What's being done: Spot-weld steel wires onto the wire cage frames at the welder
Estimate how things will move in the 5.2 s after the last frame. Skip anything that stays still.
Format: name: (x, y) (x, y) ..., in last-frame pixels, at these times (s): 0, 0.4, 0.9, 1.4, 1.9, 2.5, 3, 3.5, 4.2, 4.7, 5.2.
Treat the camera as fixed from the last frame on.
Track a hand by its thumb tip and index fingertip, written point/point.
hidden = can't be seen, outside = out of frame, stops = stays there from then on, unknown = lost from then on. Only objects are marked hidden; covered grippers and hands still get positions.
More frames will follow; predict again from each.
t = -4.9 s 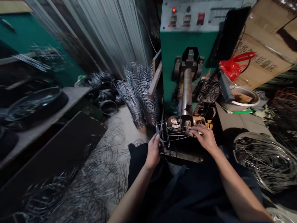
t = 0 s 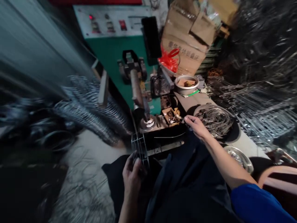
round wire cage frame: (140, 151) (138, 147) (145, 142) (142, 134) (141, 130) (141, 128) (140, 129) (144, 126) (145, 139) stops
U-shaped steel wire: (169, 133) (158, 140) (156, 135) (154, 130) (154, 125) (154, 122) (152, 121) hidden hidden hidden hidden
U-shaped steel wire: hidden hidden hidden hidden hidden hidden hidden hidden (182, 115) (156, 130) (159, 129)
left hand: (142, 159)/(137, 151) (138, 157)/(135, 148) (144, 148)/(139, 141) (141, 139)/(137, 135) (140, 133)/(137, 129) (139, 128)/(137, 125) (140, 128)/(138, 126) (145, 126)/(142, 126) (146, 147)/(140, 141) (144, 148)/(140, 143) (144, 145)/(140, 141)
right hand: (185, 118)/(186, 124) (167, 131)/(178, 134) (163, 128)/(173, 131) (160, 124)/(170, 125) (160, 119)/(169, 121) (158, 116)/(168, 117) (161, 115)/(165, 116) (199, 125)/(201, 127) (188, 111)/(190, 115) (165, 126)/(170, 131) (165, 123)/(175, 126)

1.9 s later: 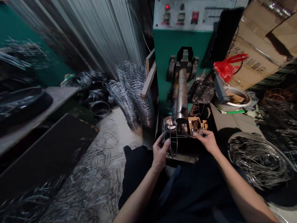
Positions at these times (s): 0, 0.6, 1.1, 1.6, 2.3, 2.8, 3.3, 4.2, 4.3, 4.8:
round wire cage frame: (170, 136) (171, 134) (169, 134) (175, 134) (171, 148) (168, 151) (169, 149) (170, 141) stops
U-shaped steel wire: hidden hidden hidden hidden (225, 141) (185, 143) (187, 143) (187, 137) (187, 135) (186, 132)
left hand: (169, 140)/(165, 132) (170, 134)/(167, 128) (171, 134)/(168, 129) (176, 135)/(172, 131) (171, 159)/(165, 147) (168, 158)/(164, 148) (169, 155)/(164, 146) (169, 150)/(164, 141) (169, 148)/(165, 140) (169, 144)/(165, 136)
right hand: (194, 133)/(202, 139) (193, 128)/(203, 134) (197, 128)/(199, 131) (234, 157)/(235, 160) (238, 141)/(237, 146) (198, 145)/(201, 152) (198, 140)/(208, 147) (198, 135)/(208, 142) (197, 134)/(207, 141) (197, 130)/(206, 138)

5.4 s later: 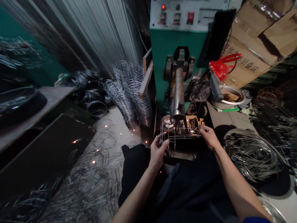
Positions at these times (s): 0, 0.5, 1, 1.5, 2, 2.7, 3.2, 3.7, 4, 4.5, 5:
round wire cage frame: (168, 136) (160, 173) (164, 153) (166, 143) (168, 138) (169, 136) (169, 137) (169, 133) (170, 132) (179, 184) (175, 200)
left hand: (168, 142)/(164, 135) (156, 181)/(154, 162) (162, 163)/(162, 153) (168, 156)/(162, 143) (170, 151)/(163, 139) (171, 146)/(165, 135) (172, 145)/(164, 133) (172, 138)/(163, 127) (172, 137)/(164, 126) (170, 192)/(170, 179) (171, 150)/(173, 147)
right hand: (199, 130)/(202, 136) (194, 174)/(192, 171) (200, 153)/(196, 153) (193, 135)/(200, 140) (192, 130)/(199, 135) (192, 126)/(199, 131) (193, 132)/(196, 138) (190, 126)/(195, 131) (190, 124)/(195, 130) (202, 149)/(200, 149) (188, 153)/(183, 147)

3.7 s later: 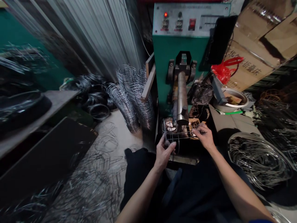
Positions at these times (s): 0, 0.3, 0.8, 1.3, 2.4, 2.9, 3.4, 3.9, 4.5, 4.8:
round wire cage frame: (172, 136) (172, 136) (183, 190) (179, 207) (185, 191) (186, 191) (187, 191) (192, 169) (179, 157) (170, 151)
left hand: (175, 142)/(166, 131) (175, 141)/(167, 130) (175, 199)/(174, 185) (174, 155)/(176, 151) (169, 137)/(171, 138) (169, 136)/(171, 138) (169, 137)/(171, 139) (177, 177)/(179, 173) (183, 178)/(172, 171) (175, 173)/(166, 168)
right hand: (193, 130)/(199, 135) (193, 127)/(198, 133) (207, 153)/(203, 154) (191, 158)/(186, 151) (187, 136)/(185, 138) (186, 135)/(184, 137) (189, 139)/(187, 139) (217, 160)/(214, 151) outside outside

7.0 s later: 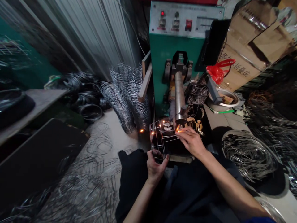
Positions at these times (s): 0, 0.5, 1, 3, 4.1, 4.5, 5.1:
round wire cage frame: (159, 138) (158, 132) (172, 171) (168, 154) (164, 147) (160, 145) (156, 139)
small metal piece: (177, 131) (182, 128) hidden hidden hidden hidden hidden
small metal piece: hidden hidden hidden hidden (185, 146) (182, 142) (177, 135)
left hand: (167, 156)/(157, 155) (164, 149)/(156, 148) (161, 170)/(157, 157) (172, 173)/(160, 164) (170, 167)/(159, 158) (168, 165)/(156, 156) (165, 158)/(153, 151)
right hand: (180, 136)/(176, 134) (184, 130)/(182, 130) (202, 143)/(199, 140) (256, 184)/(257, 186) (188, 150)/(182, 147) (185, 146)/(180, 144) (180, 139)/(176, 138)

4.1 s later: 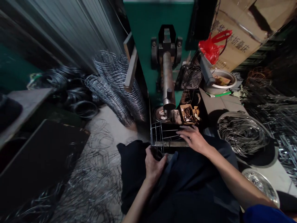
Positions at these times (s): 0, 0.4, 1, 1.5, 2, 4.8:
round wire cage frame: (158, 135) (154, 134) (149, 129) (150, 128) (149, 127) hidden
small metal piece: (178, 132) (175, 129) (169, 123) (169, 120) (174, 119) hidden
left hand: (165, 153)/(154, 146) (163, 151)/(150, 145) (160, 146)/(147, 141) (159, 143)/(147, 138) (159, 140)/(146, 136) unknown
right hand: (182, 136)/(176, 134) (178, 133)/(173, 131) (172, 126)/(168, 126) (171, 124)/(168, 123) (175, 120)/(175, 121) (195, 133)/(195, 133)

